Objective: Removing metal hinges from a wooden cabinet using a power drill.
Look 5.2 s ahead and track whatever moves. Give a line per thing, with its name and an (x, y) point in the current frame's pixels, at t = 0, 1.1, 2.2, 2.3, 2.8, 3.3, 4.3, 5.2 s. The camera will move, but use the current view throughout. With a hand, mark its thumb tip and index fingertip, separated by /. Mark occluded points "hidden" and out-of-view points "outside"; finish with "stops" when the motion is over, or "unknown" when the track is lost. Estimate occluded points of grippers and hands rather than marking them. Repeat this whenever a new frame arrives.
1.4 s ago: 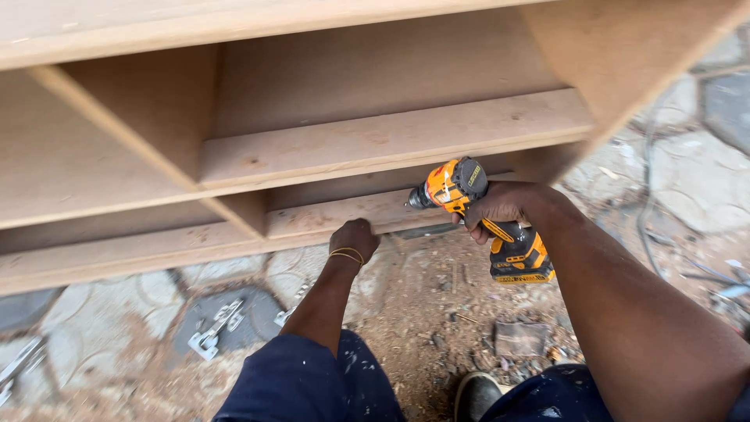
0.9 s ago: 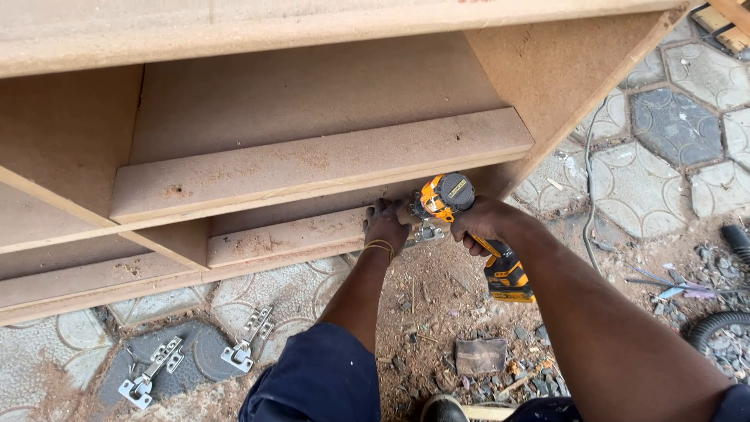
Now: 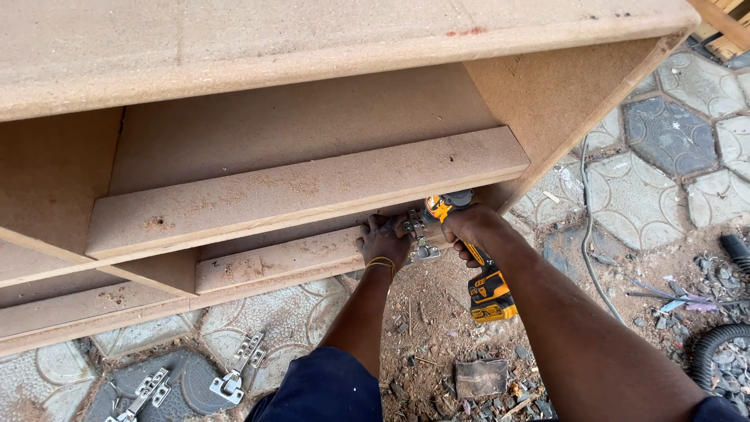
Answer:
orange and black cordless drill: (471, 252) (473, 257) (469, 253) (468, 251) (460, 249) (428, 266) (473, 243) (470, 243)
left hand: (411, 234)/(405, 219) (424, 238)/(418, 208) (417, 220)/(415, 215) (418, 221)/(416, 216) (390, 222)/(395, 220) (314, 306)/(316, 306) (421, 227)/(413, 210) (416, 222)/(417, 214)
right hand: (453, 240)/(453, 238) (450, 237)/(454, 242) (443, 232)/(448, 237) (441, 232)/(446, 238) (440, 238)/(437, 248) (405, 275)/(404, 274) (455, 235)/(457, 236) (452, 234)/(452, 233)

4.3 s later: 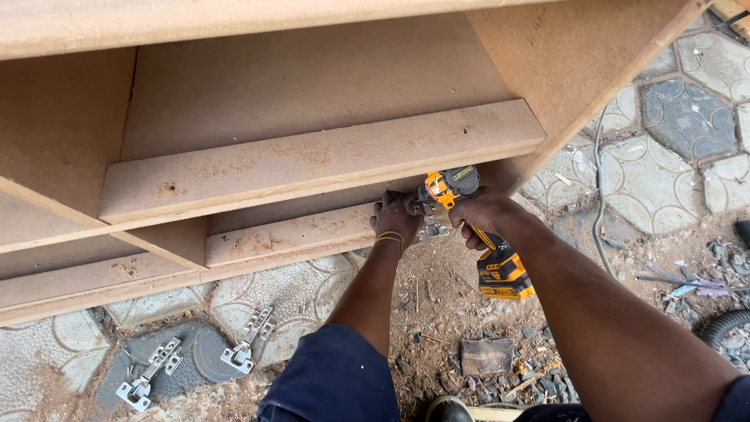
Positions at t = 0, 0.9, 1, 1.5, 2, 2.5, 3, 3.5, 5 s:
orange and black cordless drill: (475, 231) (471, 231) (470, 231) (471, 237) (473, 236) (478, 236) (453, 230) (422, 241) (405, 259)
silver metal cabinet hinge: (434, 226) (434, 226) (434, 226) (434, 226) (434, 226) (434, 226) hidden hidden (303, 369)
left hand: (422, 214)/(415, 196) (418, 208)/(419, 200) (415, 206)/(420, 202) (417, 210)/(418, 206) (413, 214)/(416, 207) (413, 211)/(417, 208) (363, 229)/(367, 222) (314, 288)/(318, 276) (299, 324)/(303, 317)
right hand: (456, 223)/(458, 223) (452, 221)/(454, 221) (452, 221)/(454, 222) (449, 222)/(453, 225) (449, 223)/(454, 226) (451, 224)/(455, 225) (422, 240)/(432, 237) (396, 257)/(411, 256) (403, 290)/(403, 279)

